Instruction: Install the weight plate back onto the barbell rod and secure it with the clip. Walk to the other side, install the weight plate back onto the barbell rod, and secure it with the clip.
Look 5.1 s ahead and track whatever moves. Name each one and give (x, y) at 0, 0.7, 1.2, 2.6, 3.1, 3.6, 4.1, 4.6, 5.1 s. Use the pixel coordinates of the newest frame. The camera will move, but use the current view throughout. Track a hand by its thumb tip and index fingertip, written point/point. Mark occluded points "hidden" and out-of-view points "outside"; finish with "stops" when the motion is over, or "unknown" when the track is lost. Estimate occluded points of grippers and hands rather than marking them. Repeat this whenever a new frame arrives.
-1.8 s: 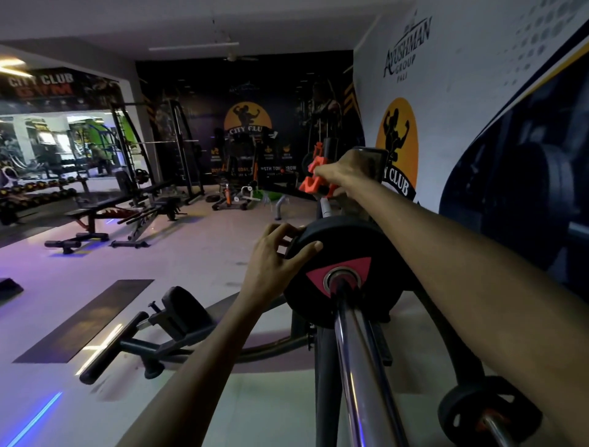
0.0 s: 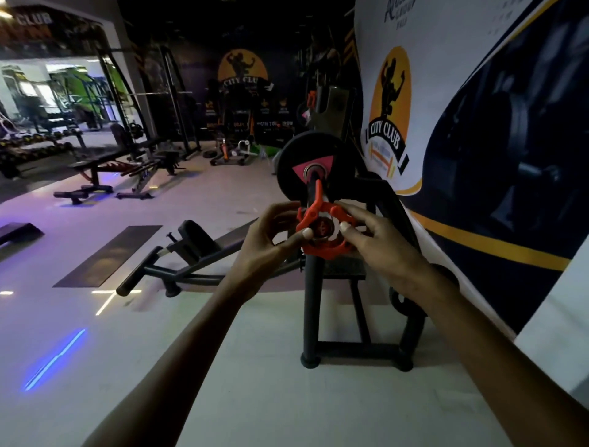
orange barbell clip: (323, 229) (317, 215) (317, 179) (315, 166) (314, 168) (313, 169) (306, 174) hidden hidden
left hand: (313, 234)/(303, 207) (303, 218)/(299, 196) (307, 186)/(302, 183) (309, 148)/(304, 169) (303, 162)/(303, 171) (299, 168)/(300, 178) (210, 234)/(209, 234) (42, 302)/(34, 297) outside
right hand: (340, 221)/(329, 198) (337, 228)/(335, 205) (331, 191)/(333, 176) (326, 173)/(327, 171) (327, 172)/(329, 171) (328, 175)/(328, 170) (265, 243)/(271, 238) (106, 291)/(114, 276) (4, 268)/(15, 255)

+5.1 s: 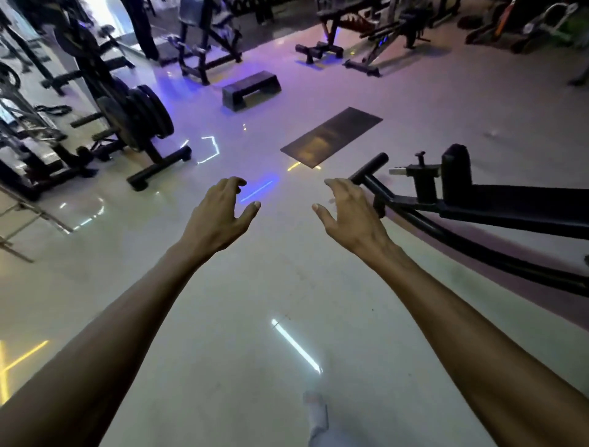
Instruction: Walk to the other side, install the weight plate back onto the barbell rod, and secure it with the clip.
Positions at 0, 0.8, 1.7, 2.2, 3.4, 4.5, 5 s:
left hand: (257, 203)/(244, 187) (250, 77)/(245, 69) (330, 24)/(329, 20) (390, 1)/outside outside outside outside
right hand: (317, 205)/(327, 182) (282, 79)/(291, 71) (351, 30)/(361, 26) (406, 7)/(417, 5) outside outside outside

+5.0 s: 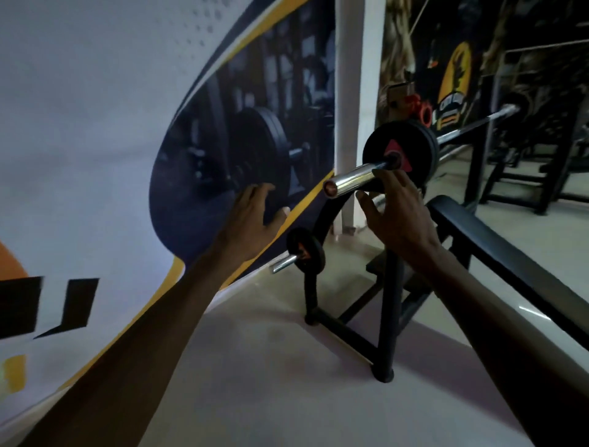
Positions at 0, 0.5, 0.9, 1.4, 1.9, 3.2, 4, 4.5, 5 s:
orange barbell clip: (419, 110) (419, 110) (419, 110) (419, 110) (417, 111) (385, 107) (344, 148) (330, 180) (338, 186)
left hand: (285, 209)/(273, 192) (329, 149)/(325, 140) (362, 135)/(361, 126) (392, 132)/(397, 121) (391, 133)/(396, 120) (365, 108)/(375, 107) (334, 139)/(334, 116) (318, 169)/(331, 151) (319, 179)/(330, 175)
right hand: (359, 195)/(370, 175) (381, 150)/(388, 138) (400, 134)/(412, 118) (415, 113)/(427, 114) (406, 119)/(421, 114) (365, 120)/(401, 99) (351, 151)/(357, 133) (336, 182)/(345, 166) (349, 192)/(355, 175)

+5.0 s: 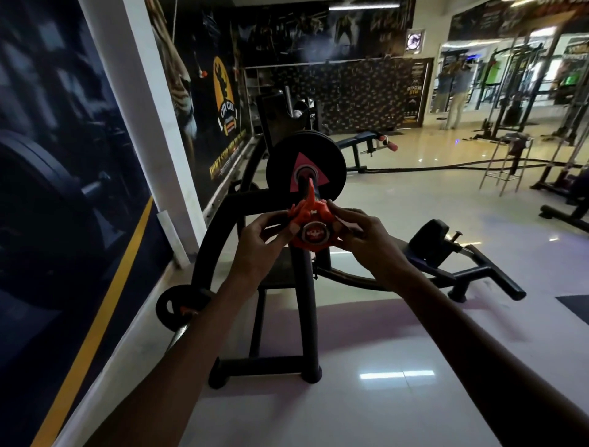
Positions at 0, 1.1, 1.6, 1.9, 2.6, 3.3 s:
orange barbell clip: (313, 226) (312, 165) (309, 167) (302, 171) (303, 173) (306, 174)
left hand: (299, 227)/(292, 216) (325, 152)/(299, 172) (305, 147)/(301, 170) (303, 146)/(294, 171) (295, 166)/(293, 172) (292, 185)/(292, 188)
right hand: (336, 230)/(327, 206) (321, 182)/(317, 176) (320, 176)/(315, 178) (317, 171)/(315, 176) (316, 170)/(312, 171) (320, 192)/(316, 176)

